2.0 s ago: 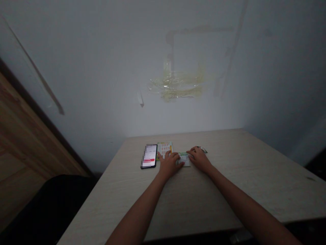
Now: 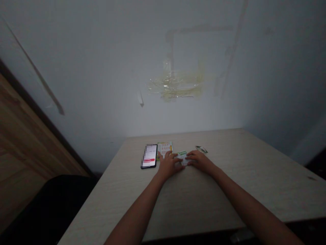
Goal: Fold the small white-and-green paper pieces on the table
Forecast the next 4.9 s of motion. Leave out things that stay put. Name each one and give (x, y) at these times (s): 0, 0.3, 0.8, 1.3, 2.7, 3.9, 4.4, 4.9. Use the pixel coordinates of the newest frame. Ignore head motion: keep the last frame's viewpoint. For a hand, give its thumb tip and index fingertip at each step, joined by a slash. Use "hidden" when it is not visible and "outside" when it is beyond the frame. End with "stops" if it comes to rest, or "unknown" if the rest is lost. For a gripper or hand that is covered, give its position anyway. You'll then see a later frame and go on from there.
left hand: (184, 168)/(183, 161) (184, 166)/(183, 162) (182, 163)/(182, 161) (183, 164)/(182, 160) (184, 168)/(183, 159) (183, 161)/(182, 160) (182, 159)/(182, 154) (182, 159)/(183, 159)
right hand: (188, 163)/(185, 159) (188, 163)/(185, 159) (187, 163)/(185, 160) (187, 162)/(185, 159) (192, 165)/(188, 160) (192, 159)/(191, 160) (191, 156)/(190, 152) (190, 156)/(188, 157)

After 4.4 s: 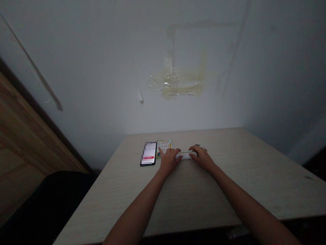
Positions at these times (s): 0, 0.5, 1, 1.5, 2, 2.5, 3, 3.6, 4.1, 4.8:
left hand: (182, 156)/(181, 152) (182, 157)/(182, 157) (181, 157)/(183, 156) (182, 158)/(183, 156) (185, 161)/(185, 162) (182, 160)/(183, 159) stops
right hand: (191, 154)/(189, 150) (189, 154)/(188, 155) (189, 156)/(187, 155) (190, 157)/(185, 155) (189, 156)/(186, 155) (189, 157)/(186, 156) (189, 157)/(184, 155) stops

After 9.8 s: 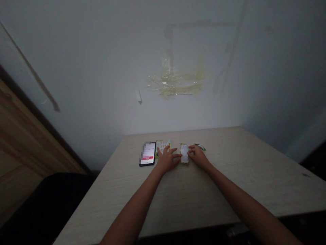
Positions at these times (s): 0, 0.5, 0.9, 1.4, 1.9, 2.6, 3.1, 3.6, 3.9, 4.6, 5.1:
right hand: (188, 153)/(188, 155) (189, 156)/(187, 154) (190, 162)/(187, 155) (190, 165)/(187, 155) (190, 157)/(187, 155) (190, 165)/(188, 154) (190, 159)/(189, 159) (190, 155)/(189, 155) (190, 153)/(188, 152) (189, 150)/(187, 147) (189, 151)/(186, 147)

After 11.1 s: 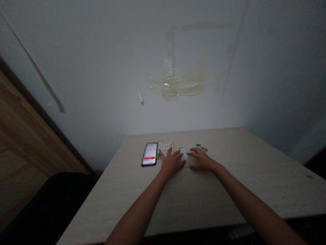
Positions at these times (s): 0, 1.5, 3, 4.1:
left hand: (185, 162)/(184, 155) (185, 161)/(185, 155) (186, 168)/(184, 160) (185, 163)/(183, 156)
right hand: (191, 168)/(187, 154) (190, 155)/(190, 155) (190, 152)/(188, 152) (188, 155)/(188, 154)

